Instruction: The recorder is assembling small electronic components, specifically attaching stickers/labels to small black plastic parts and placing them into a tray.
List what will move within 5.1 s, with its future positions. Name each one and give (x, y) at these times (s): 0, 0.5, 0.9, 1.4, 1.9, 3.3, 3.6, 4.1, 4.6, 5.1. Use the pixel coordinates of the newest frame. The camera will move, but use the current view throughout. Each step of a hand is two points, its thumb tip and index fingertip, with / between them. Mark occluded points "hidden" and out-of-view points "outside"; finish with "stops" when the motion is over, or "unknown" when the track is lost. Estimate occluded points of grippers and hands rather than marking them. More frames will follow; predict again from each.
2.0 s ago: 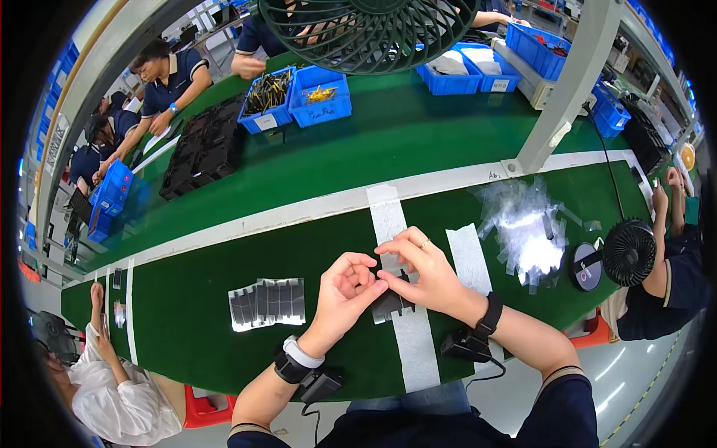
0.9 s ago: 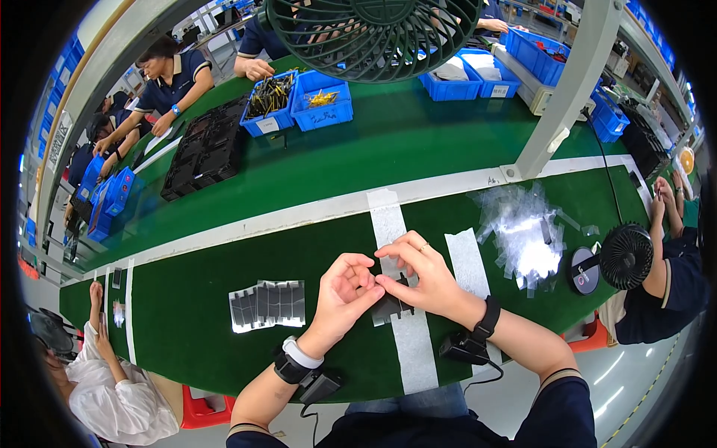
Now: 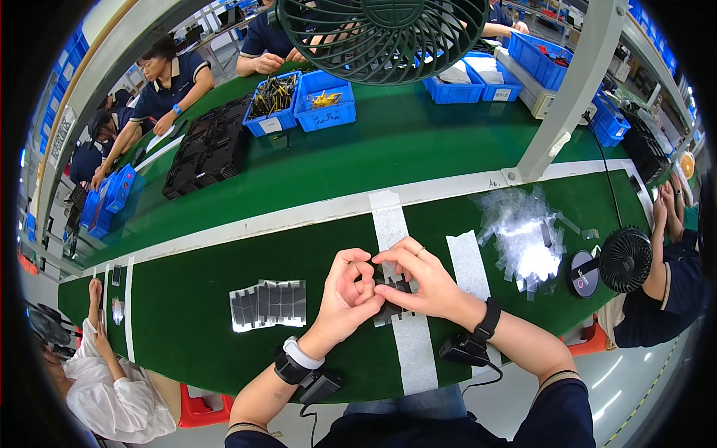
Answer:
right hand: (380, 293)/(379, 262) (382, 284)/(378, 260) (385, 280)/(381, 260) (384, 279)/(378, 261) (383, 284)/(379, 260) (379, 296)/(378, 271) (379, 296)/(378, 271) (379, 294)/(379, 270) (380, 294)/(379, 271) (392, 275)/(386, 259)

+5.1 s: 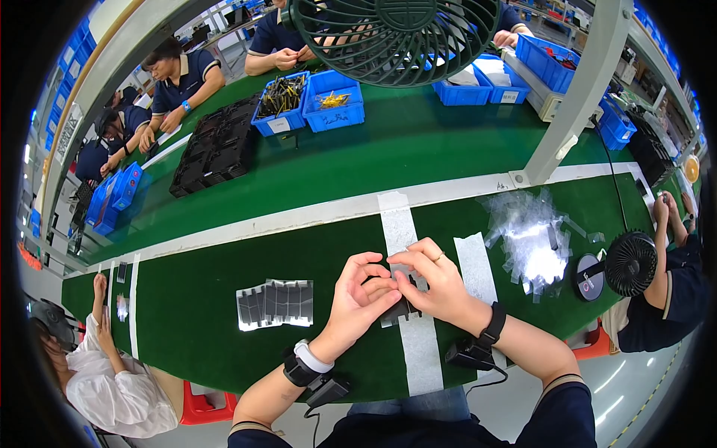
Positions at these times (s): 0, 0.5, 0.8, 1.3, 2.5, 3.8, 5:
left hand: (397, 295)/(381, 258) (395, 294)/(381, 259) (393, 293)/(381, 260) (392, 293)/(380, 258) (392, 297)/(376, 255) (387, 303)/(371, 251) (386, 304)/(372, 252)
right hand: (398, 275)/(392, 259) (399, 274)/(392, 260) (396, 278)/(392, 261) (392, 281)/(392, 261) (388, 290)/(387, 264) (386, 298)/(383, 266) (384, 295)/(386, 264)

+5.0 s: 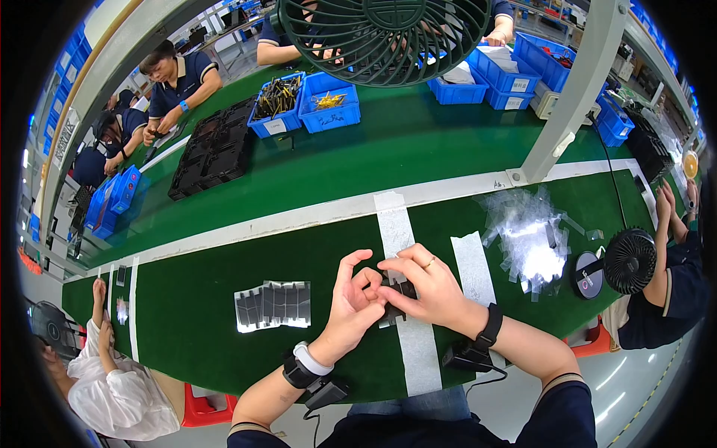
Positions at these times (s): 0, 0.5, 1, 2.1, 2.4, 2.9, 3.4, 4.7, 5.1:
black six-slot plastic tray: hidden hidden hidden hidden hidden (383, 106) (383, 106) (221, 244) (179, 277)
flat black L-shaped part: hidden hidden hidden hidden hidden (425, 112) (425, 112) (273, 256) (199, 303)
left hand: (384, 305)/(370, 253) (391, 293)/(369, 253) (392, 294)/(371, 255) (389, 292)/(371, 255) (389, 295)/(370, 253) (385, 306)/(369, 251) (371, 262)/(378, 259) (196, 301)/(198, 286) (152, 322)/(156, 311)
right hand: (382, 296)/(384, 265) (392, 278)/(387, 263) (393, 280)/(387, 263) unknown

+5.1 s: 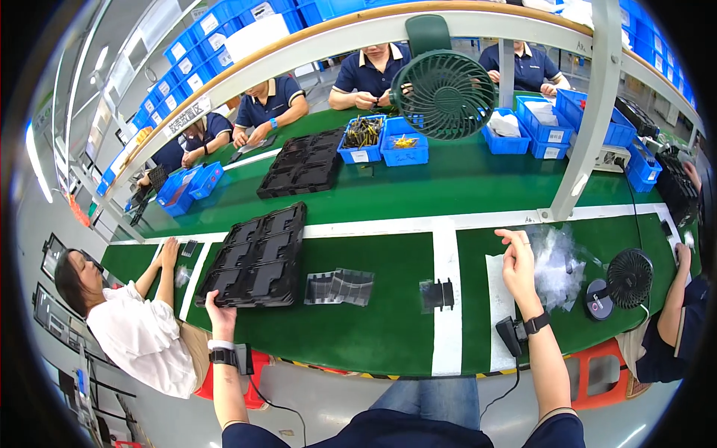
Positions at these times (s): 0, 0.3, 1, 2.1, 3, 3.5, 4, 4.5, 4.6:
black six-slot plastic tray: (259, 255) (257, 262) (245, 258) (378, 228) (445, 227) (440, 221) (437, 222) stops
flat black L-shaped part: (270, 280) (264, 292) (259, 288) (403, 242) (460, 248) (477, 237) stops
left hand: (214, 290)/(220, 282) (211, 298)/(216, 306) (192, 282)/(199, 282) (333, 259)/(337, 252) (386, 319)/(395, 318) (407, 262)/(408, 259) (434, 302)/(437, 290) (438, 323)/(440, 312) (439, 312)/(439, 307)
right hand: (514, 253)/(499, 232) (510, 261)/(495, 238) (509, 260)/(496, 241) (484, 281)/(466, 272) (485, 248)/(493, 234) (498, 222)/(499, 210) (495, 241)/(495, 222) (489, 249)/(493, 225) (487, 249)/(493, 225)

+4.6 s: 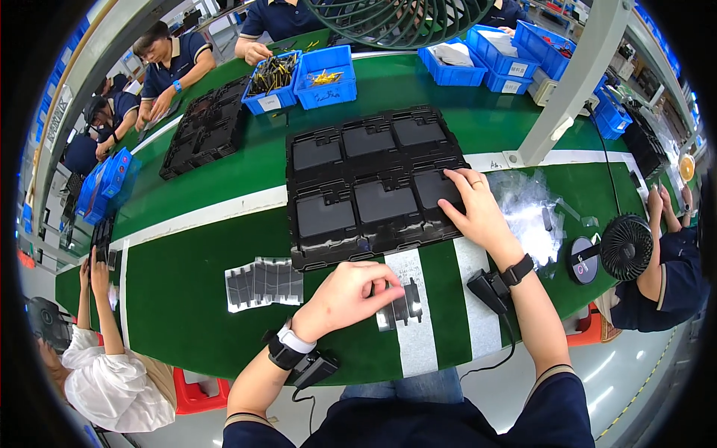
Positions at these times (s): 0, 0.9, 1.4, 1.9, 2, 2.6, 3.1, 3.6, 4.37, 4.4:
flat black L-shaped part: (435, 188) (407, 236) (390, 253) (389, 257) (389, 257) (387, 256) (392, 268) (394, 268) (459, 299) (458, 304)
left hand: (395, 293)/(394, 286) (379, 256)/(370, 231) (376, 257)/(370, 242) (370, 255)/(369, 248) (371, 255)/(369, 246) (374, 259)/(371, 246) (377, 264)/(381, 259) (368, 260)/(374, 256) (392, 292)/(396, 280) (393, 295)/(397, 281)
right hand: (444, 202)/(449, 171) (413, 249)/(417, 231) (400, 251)/(401, 238) (401, 251)/(401, 241) (400, 249)/(401, 240) (398, 258)/(395, 241) (402, 264)/(388, 240) (439, 238)/(415, 224) (498, 308)/(489, 300) (498, 318)/(488, 310)

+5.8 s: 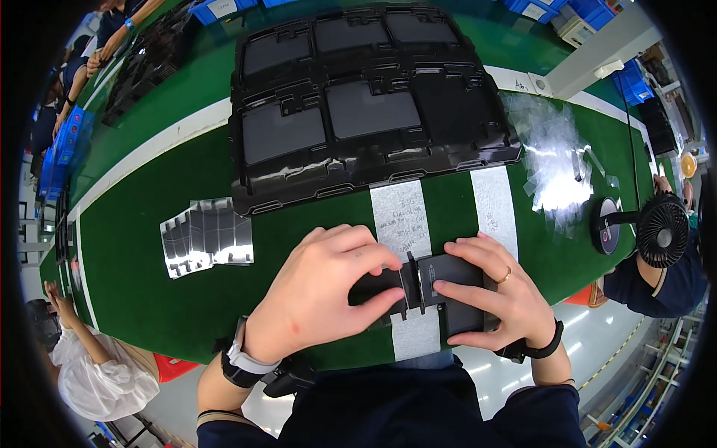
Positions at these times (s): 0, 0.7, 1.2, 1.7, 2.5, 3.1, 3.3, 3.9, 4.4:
flat black L-shaped part: (453, 286) (448, 286) (449, 285) (448, 283) (382, 201) (375, 209) (377, 212) (381, 238) (383, 236)
clear film with black sticker: (398, 287) (393, 284) (392, 284) (391, 283) (377, 170) (373, 161) (377, 155) (392, 156) (395, 154)
left hand: (389, 295)/(394, 269) (394, 298)/(400, 266) (393, 298)/(399, 266) (393, 297)/(400, 265) (354, 206)/(345, 186) (357, 206)/(348, 182) (359, 210)/(344, 190) (366, 229)/(354, 201) (369, 227)/(361, 202)
right hand: (454, 340)/(440, 291) (455, 338)/(436, 292) (454, 339)/(436, 293) (456, 338)/(436, 290) (404, 210)/(409, 166) (416, 187)/(408, 175) (419, 192)/(415, 184) (417, 201)/(410, 200) (396, 234)/(384, 213)

